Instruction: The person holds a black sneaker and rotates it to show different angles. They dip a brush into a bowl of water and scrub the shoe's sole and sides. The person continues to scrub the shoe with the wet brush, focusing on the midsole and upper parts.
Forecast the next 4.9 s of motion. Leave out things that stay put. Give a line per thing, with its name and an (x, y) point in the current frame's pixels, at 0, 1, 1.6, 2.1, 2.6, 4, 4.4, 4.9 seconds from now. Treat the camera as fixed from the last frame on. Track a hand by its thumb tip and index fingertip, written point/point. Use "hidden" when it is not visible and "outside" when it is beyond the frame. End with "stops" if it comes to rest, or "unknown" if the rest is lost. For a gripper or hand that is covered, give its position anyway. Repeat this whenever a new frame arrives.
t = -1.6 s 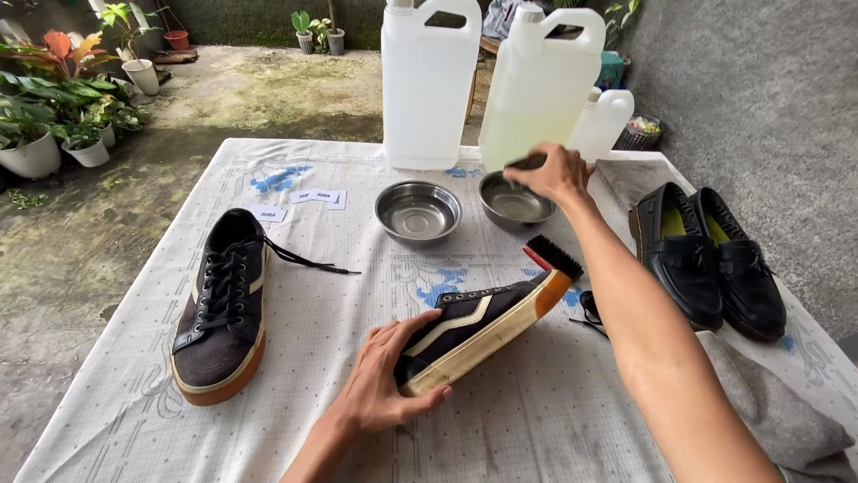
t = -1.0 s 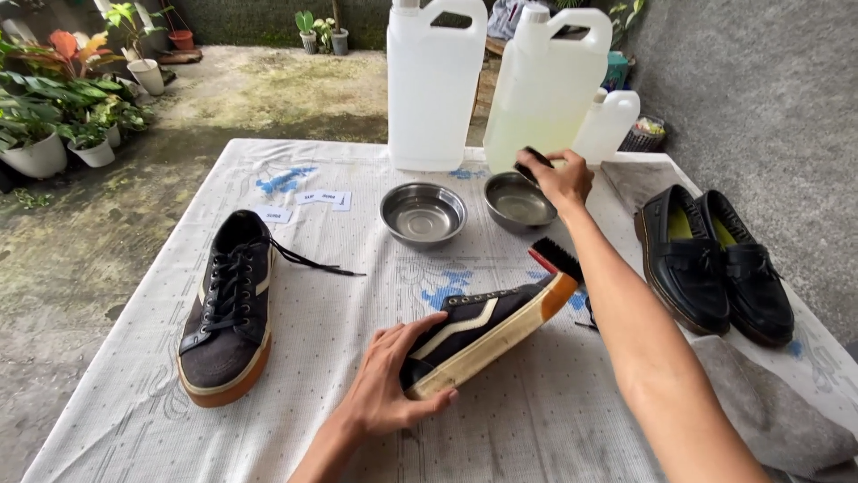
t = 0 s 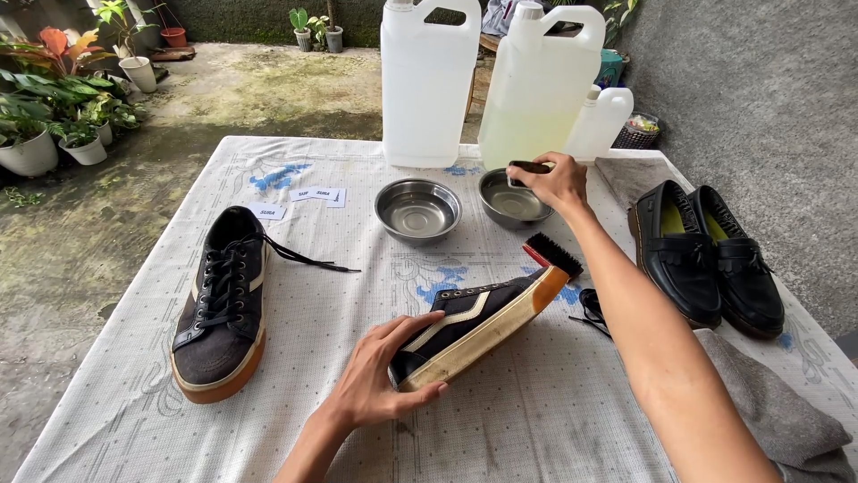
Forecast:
dark wooden scrub brush: (530, 170) (530, 169) (527, 177) (553, 142) (537, 171) (502, 330) (491, 341) (474, 367)
left hand: (442, 391)/(445, 315) (444, 390)/(446, 314) (444, 391)/(447, 315) (444, 391)/(446, 316) (445, 392)/(448, 319) (449, 405)/(449, 313) (439, 413)/(448, 320) (444, 411)/(455, 320)
right hand: (508, 168)/(529, 168) (507, 166)/(532, 162) (502, 185)/(535, 160) (528, 141)/(557, 125) (513, 177)/(542, 156) (475, 362)/(492, 316) (470, 378)/(486, 320) (459, 424)/(477, 335)

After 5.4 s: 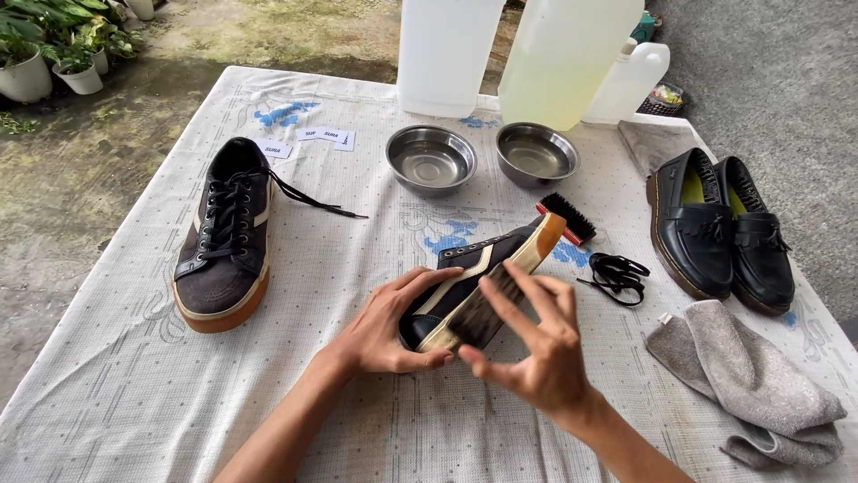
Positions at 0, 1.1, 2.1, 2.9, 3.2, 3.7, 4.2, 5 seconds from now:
dark wooden scrub brush: (484, 307) (525, 272) (525, 276) (528, 269) (533, 264) (552, 246) (520, 274) (488, 289)
right hand: (463, 355)/(485, 281) (490, 310)/(528, 245) (494, 313)/(520, 254) (498, 319)/(516, 251) (504, 310)/(520, 249) (524, 287)/(547, 232) (498, 319)/(510, 259) (467, 341)/(482, 268)

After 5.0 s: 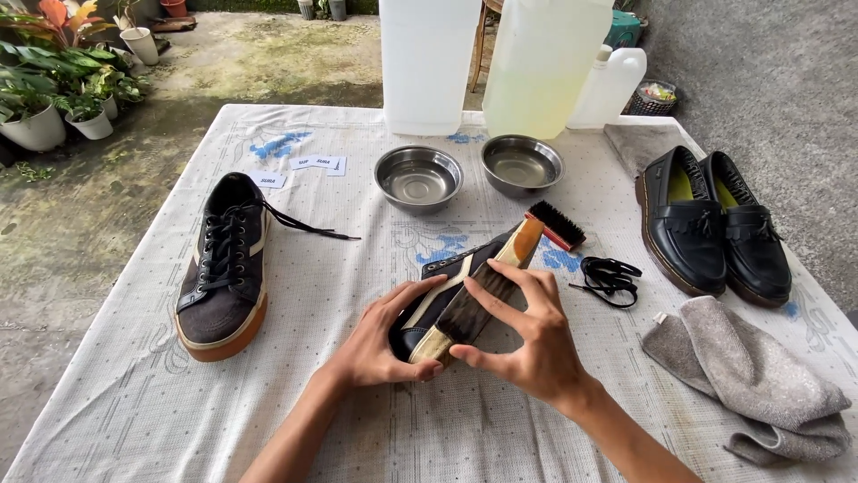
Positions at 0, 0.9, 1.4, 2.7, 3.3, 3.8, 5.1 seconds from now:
dark wooden scrub brush: (475, 303) (492, 289) (513, 273) (476, 309) (519, 264) (511, 274) (464, 321)
left hand: (438, 367)/(448, 277) (442, 381)/(447, 273) (444, 375)/(449, 276) (442, 387)/(449, 274) (442, 384)/(448, 271) stops
right hand: (456, 355)/(468, 283) (459, 333)/(482, 270) (480, 308)/(510, 250) (448, 355)/(464, 289) (487, 304)/(516, 249) (481, 314)/(503, 257) (440, 372)/(460, 292)

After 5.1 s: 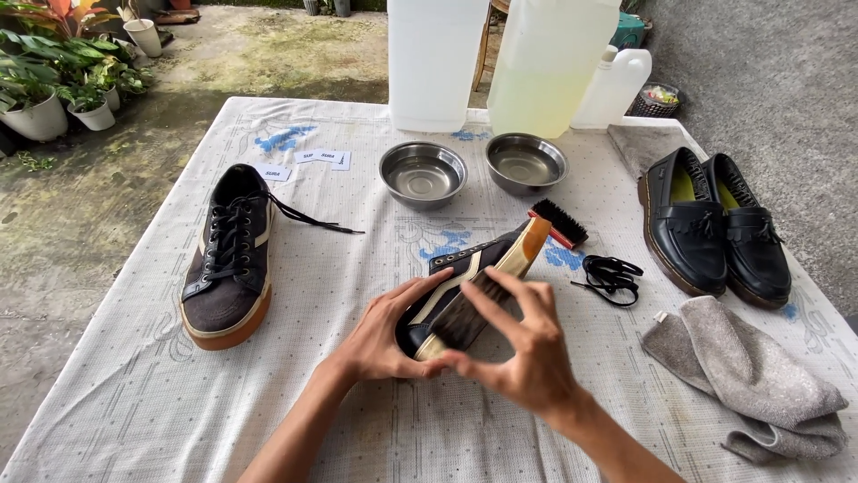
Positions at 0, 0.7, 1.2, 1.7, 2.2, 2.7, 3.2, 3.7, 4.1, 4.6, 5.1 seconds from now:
dark wooden scrub brush: (468, 311) (495, 291) (476, 310) (460, 324) (449, 335) (438, 346) (427, 364) (435, 357) (461, 336) (450, 356) (455, 345)
left hand: (446, 368)/(454, 268) (447, 367)/(452, 268) (443, 368)/(452, 266) (441, 376)/(451, 266) (439, 382)/(452, 267) (429, 396)/(444, 266) (415, 352)/(446, 266) (410, 357)/(451, 268) (435, 388)/(459, 282) (423, 375)/(463, 282) (434, 389)/(460, 282)
right hand: (443, 362)/(464, 283) (465, 333)/(493, 262) (448, 353)/(473, 277) (435, 372)/(457, 292) (424, 383)/(441, 304) (415, 395)/(423, 320) (417, 403)/(408, 350) (414, 404)/(420, 335) (446, 394)/(453, 307) (427, 406)/(433, 332) (433, 398)/(442, 318)

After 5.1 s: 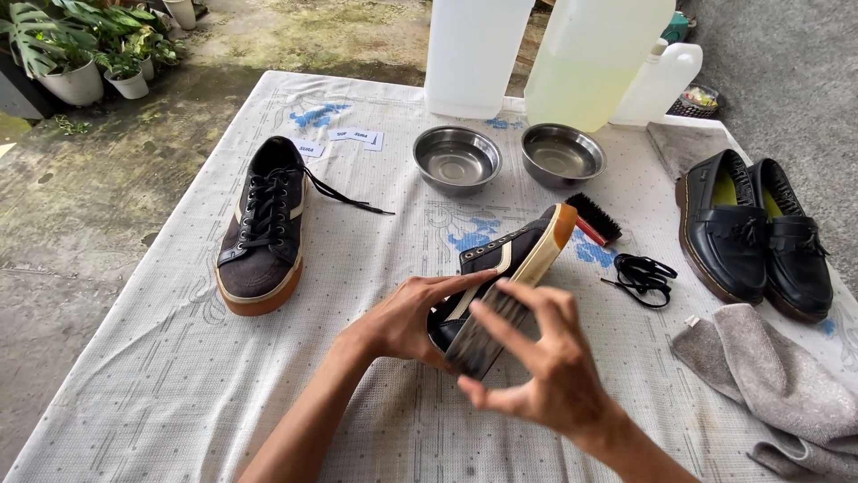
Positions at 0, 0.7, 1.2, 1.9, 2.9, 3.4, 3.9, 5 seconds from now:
dark wooden scrub brush: (487, 331) (496, 332) (520, 303) (518, 305) (489, 338) (487, 335) (508, 304) (546, 271)
right hand: (460, 382)/(476, 303) (479, 378)/(481, 304) (490, 346)/(513, 274) (492, 349)/(510, 275) (471, 390)/(477, 313) (463, 386)/(478, 308) (476, 348)/(501, 277) (512, 308)/(538, 249)

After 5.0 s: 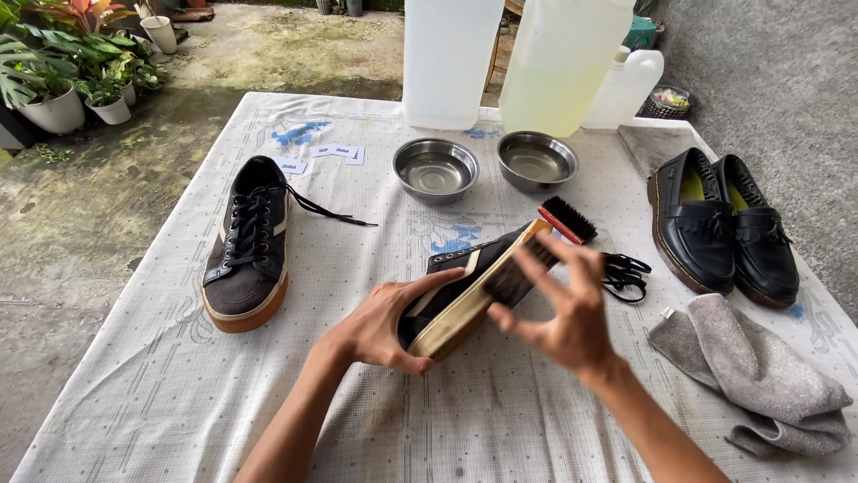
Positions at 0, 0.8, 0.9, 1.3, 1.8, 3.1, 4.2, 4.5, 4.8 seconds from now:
dark wooden scrub brush: (520, 272) (527, 252) (506, 275) (524, 262) (519, 269) (515, 265) (522, 265) (498, 299) (512, 288)
right hand: (490, 310)/(511, 252) (498, 286)/(524, 233) (481, 323)/(495, 261) (494, 297)/(516, 242) (494, 311)/(512, 252) (483, 297)/(514, 242) (492, 305)/(520, 239) (476, 346)/(490, 273) (489, 333)/(509, 262)

